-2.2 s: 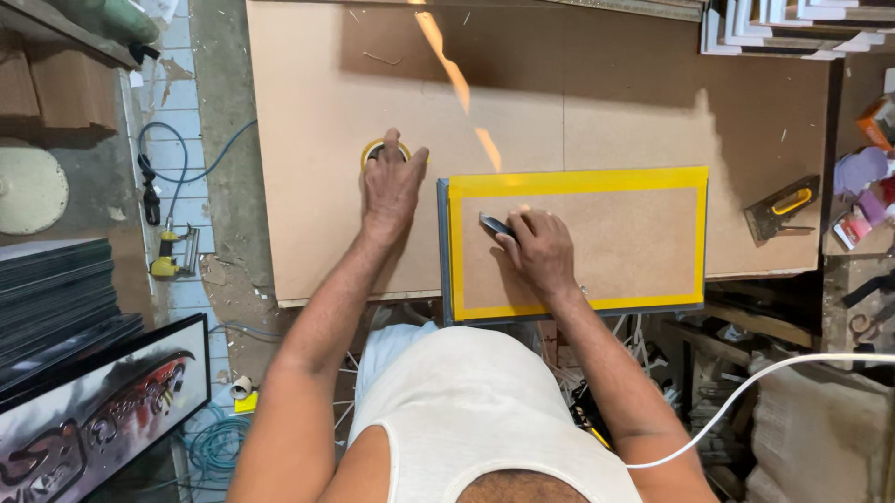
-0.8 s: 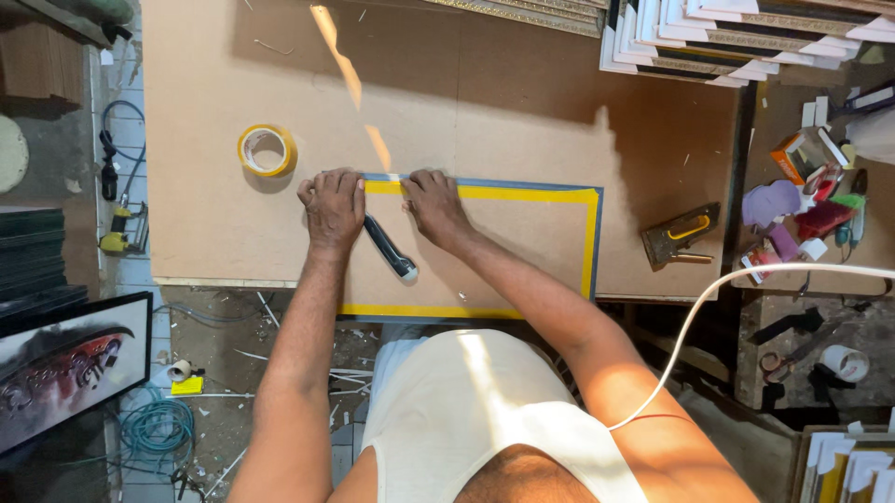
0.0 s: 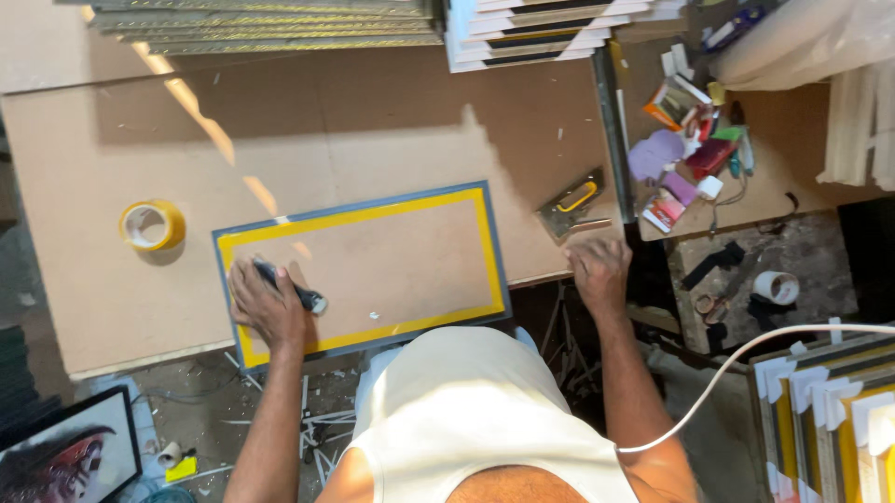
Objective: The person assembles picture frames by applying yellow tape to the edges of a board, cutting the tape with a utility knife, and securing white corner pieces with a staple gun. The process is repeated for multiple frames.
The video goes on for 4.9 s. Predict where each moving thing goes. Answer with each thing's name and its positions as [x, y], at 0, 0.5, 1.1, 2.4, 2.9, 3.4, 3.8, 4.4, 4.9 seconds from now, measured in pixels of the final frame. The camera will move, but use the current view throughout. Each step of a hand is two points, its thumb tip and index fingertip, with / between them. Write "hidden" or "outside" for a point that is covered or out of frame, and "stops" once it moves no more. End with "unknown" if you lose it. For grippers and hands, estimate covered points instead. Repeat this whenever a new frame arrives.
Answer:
black utility knife: [289, 286] [515, 147] stops
picture frame with yellow-taped back: [362, 275] [385, 275] [381, 283] [368, 245] [371, 254] [369, 274] [362, 292] [356, 323] [361, 278]
white corner piece: hidden hidden [686, 154] [512, 180] [497, 201] [492, 204] [500, 223] [502, 269] [496, 251]
left hand: [283, 272]/[247, 261] [493, 287]/[457, 238] [422, 334]/[433, 284] [520, 203]/[499, 166] [507, 204]/[501, 172] [498, 214]/[496, 197] [493, 237]/[493, 216] [361, 333]/[364, 300] [414, 311]/[417, 275]
right hand: [568, 253]/[572, 251] [663, 195]/[677, 181] [674, 157]/[672, 148] [523, 196]/[531, 185] [504, 209]/[511, 203] [499, 211]/[507, 202] [506, 225]/[516, 210] [510, 278]/[520, 256] [511, 251]/[504, 246]

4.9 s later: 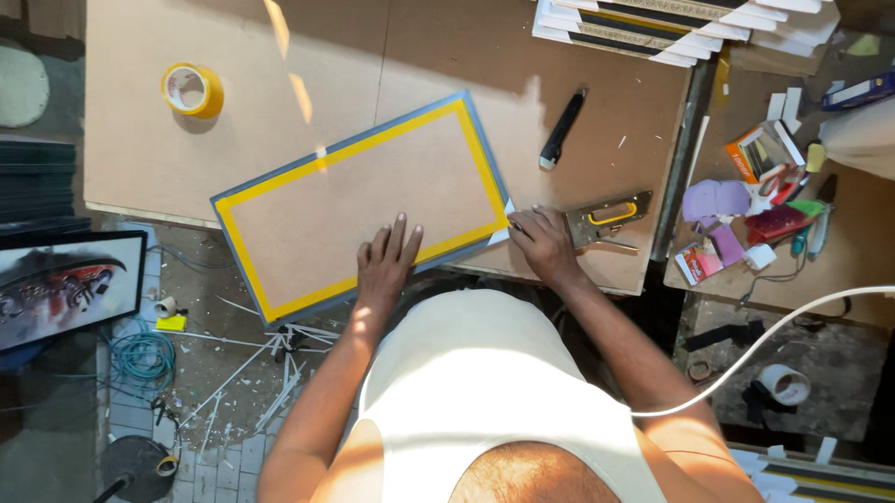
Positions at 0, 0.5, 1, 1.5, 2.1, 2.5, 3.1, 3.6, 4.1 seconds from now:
picture frame with yellow-taped back: [362, 208] [356, 209] [348, 212] [347, 214] [361, 207] [342, 214] [400, 347] [451, 244] [482, 262]
metal staple gun with yellow grip: [610, 222] [610, 222] [561, 245] [530, 242] [531, 246] [590, 257] stops
white corner piece: [502, 231] [508, 224] [510, 226] [508, 221] [511, 226] [509, 226] [592, 282] [595, 222] hidden
left hand: [404, 259]/[417, 226] [507, 242]/[509, 218] [506, 242]/[506, 219] [506, 241]/[506, 218] [266, 258]/[216, 264] [234, 279]/[197, 257] [446, 384]/[439, 378] [430, 328]/[395, 311] [524, 252]/[473, 234]
right hand: [517, 236]/[511, 229] [539, 243]/[530, 226] [554, 257]/[570, 251] [512, 244]/[537, 249] [531, 259]/[530, 238] [500, 264]/[507, 229] [562, 215]/[571, 184] [702, 207]/[737, 193] [756, 160]/[768, 153]

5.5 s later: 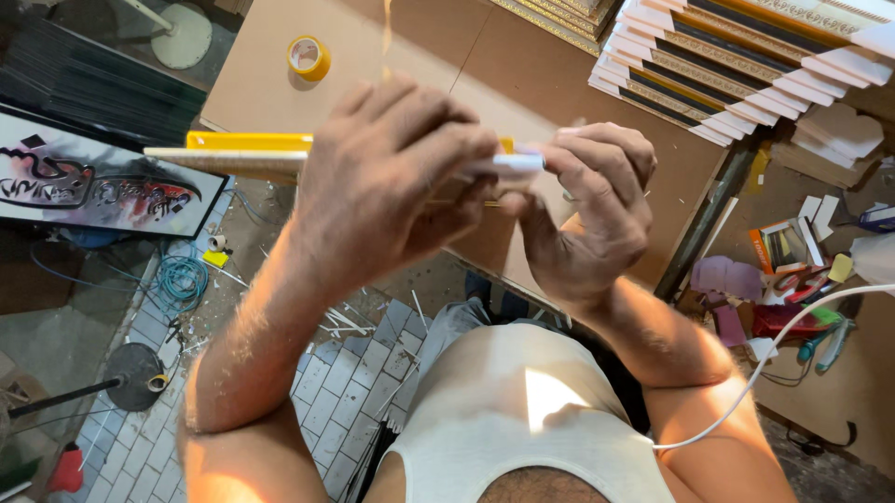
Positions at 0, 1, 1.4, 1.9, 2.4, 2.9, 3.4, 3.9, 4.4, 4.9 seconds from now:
picture frame with yellow-taped back: [336, 161] [402, 176] [408, 192] [416, 211] [416, 217] [420, 212] [378, 188] [418, 184] [406, 158] [419, 142]
metal staple gun with yellow grip: [586, 288] [586, 288] [586, 288] [562, 287] [537, 288] [572, 274] [608, 272] stops
white corner piece: [512, 163] [506, 260] [513, 261] [516, 266] [515, 269] [519, 270] [517, 251] [549, 254] hidden hidden
white corner piece: hidden hidden hidden hidden hidden hidden hidden hidden [741, 303] [601, 215]
left hand: [502, 201]/[492, 142] [455, 278]/[469, 250] [513, 282]/[514, 256] [515, 285]/[512, 266] [516, 288]/[512, 269] [417, 243]/[378, 227] [408, 232]/[391, 226] [453, 191]/[432, 197] [528, 239]/[519, 217] [563, 222]/[568, 188]
right hand: [491, 191]/[534, 157] [520, 269]/[517, 266] [532, 286]/[521, 264] [559, 305]/[579, 297] [523, 294]/[550, 294] [544, 294]/[567, 271] [521, 271]/[513, 246] [714, 276]/[738, 282] [729, 291]/[743, 290] [601, 242]/[612, 236]

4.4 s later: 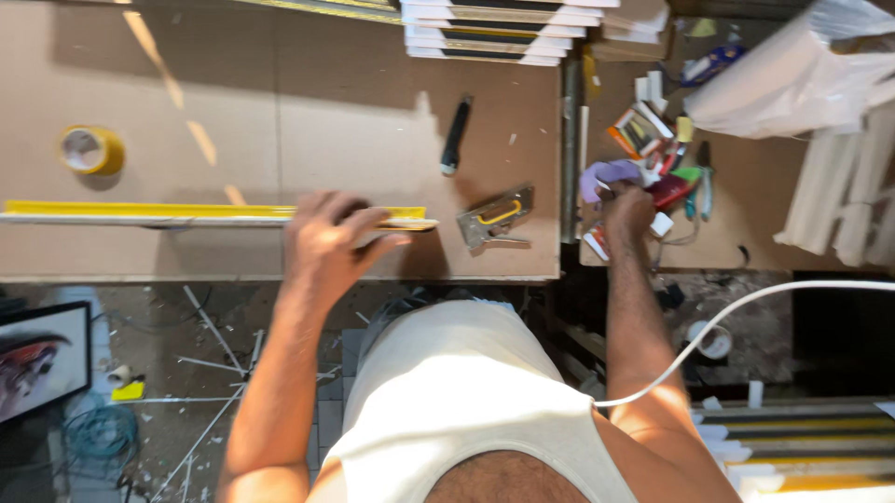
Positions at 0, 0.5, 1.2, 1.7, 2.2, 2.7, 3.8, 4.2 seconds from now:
picture frame with yellow-taped back: [224, 217] [226, 196] [237, 200] [224, 228] [268, 257] [267, 253] stops
metal staple gun with yellow grip: [495, 219] [495, 219] [495, 219] [495, 219] [495, 219] [495, 219] [442, 253] [445, 254]
white corner piece: [610, 189] [453, 177] [428, 188] [410, 230] [406, 256] [414, 243] stops
left hand: [397, 234]/[378, 218] [419, 204]/[406, 169] [410, 193]/[409, 173] [392, 240]/[393, 207] [319, 294]/[326, 260] [415, 259]/[416, 237] stops
right hand: [597, 183]/[607, 176] [469, 199]/[476, 188] [437, 196]/[457, 186] [410, 235]/[427, 219] [422, 263]/[415, 256] [436, 254]/[436, 231] [433, 264]/[456, 261] [425, 258]/[453, 259]

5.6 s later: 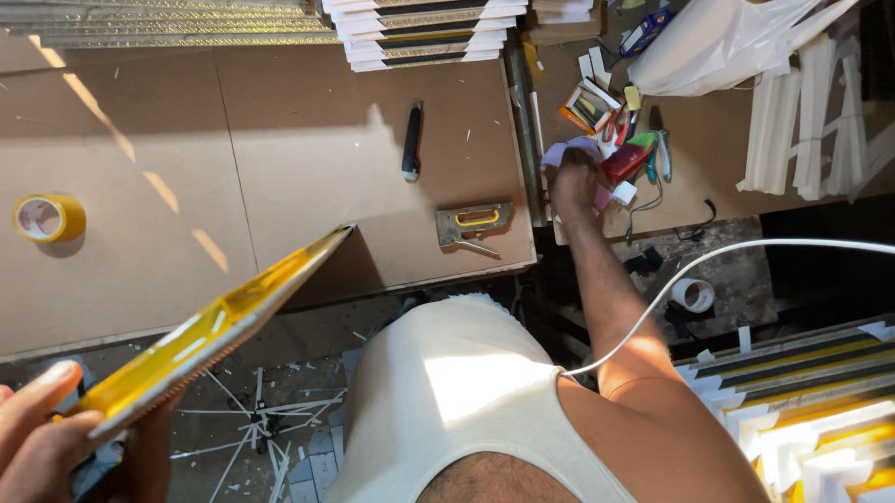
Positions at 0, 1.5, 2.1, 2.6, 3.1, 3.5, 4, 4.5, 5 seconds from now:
picture frame with yellow-taped back: [210, 333] [79, 334] [93, 418] [230, 374] [238, 284] [240, 288] [251, 291] [251, 289] [240, 282]
metal staple gun with yellow grip: [473, 225] [473, 225] [473, 225] [473, 225] [473, 225] [448, 233] [430, 252] [445, 239] [481, 202]
white corner piece: hidden outside outside outside [346, 377] [340, 381] [346, 379] [345, 378] [372, 366]
white corner piece: hidden hidden hidden hidden [79, 309] [95, 324] [76, 322] [55, 320] [29, 317]
white corner piece: [347, 228] hidden hidden [169, 222] [147, 186] hidden hidden hidden [116, 187]
white corner piece: hidden [181, 206] [244, 326] [351, 394] [386, 264] [391, 263] [392, 260] [394, 258] [406, 229]
left hand: [177, 377]/[99, 381] [126, 263]/[33, 240] [247, 359]/[183, 348] [298, 492]/[260, 441] [379, 305]/[370, 261] [400, 272]/[382, 258] [403, 271]/[387, 257] [389, 275]/[356, 254] [287, 330]/[276, 321]
right hand: [540, 162]/[560, 151] [249, 195]/[255, 158] [239, 362]/[249, 299] [362, 377]/[359, 376] [405, 263]/[396, 260] [444, 259]/[435, 227] [423, 268]/[435, 253] [422, 266]/[435, 243] [401, 255]/[395, 264]

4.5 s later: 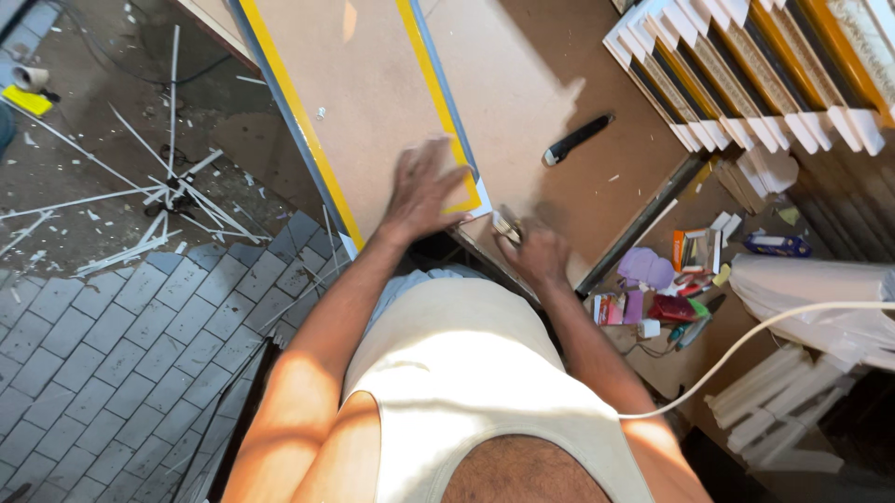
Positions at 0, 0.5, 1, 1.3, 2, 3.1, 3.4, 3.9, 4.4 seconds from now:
picture frame with yellow-taped back: [357, 101] [383, 92] outside outside outside hidden hidden hidden hidden
metal staple gun with yellow grip: [510, 226] [559, 229] stops
white corner piece: [348, 246] [393, 263] [526, 241] outside outside hidden hidden outside outside
white corner piece: [481, 203] [532, 197] [855, 184] outside outside hidden hidden hidden hidden
left hand: [462, 210]/[459, 169] [366, 167]/[358, 150] [450, 164]/[478, 48] [361, 117]/[360, 79] [333, 43]/[338, 23] outside outside outside outside
right hand: [496, 231]/[519, 225] [516, 213]/[491, 211] [721, 185]/[697, 155] outside outside outside/[565, 18] outside outside outside

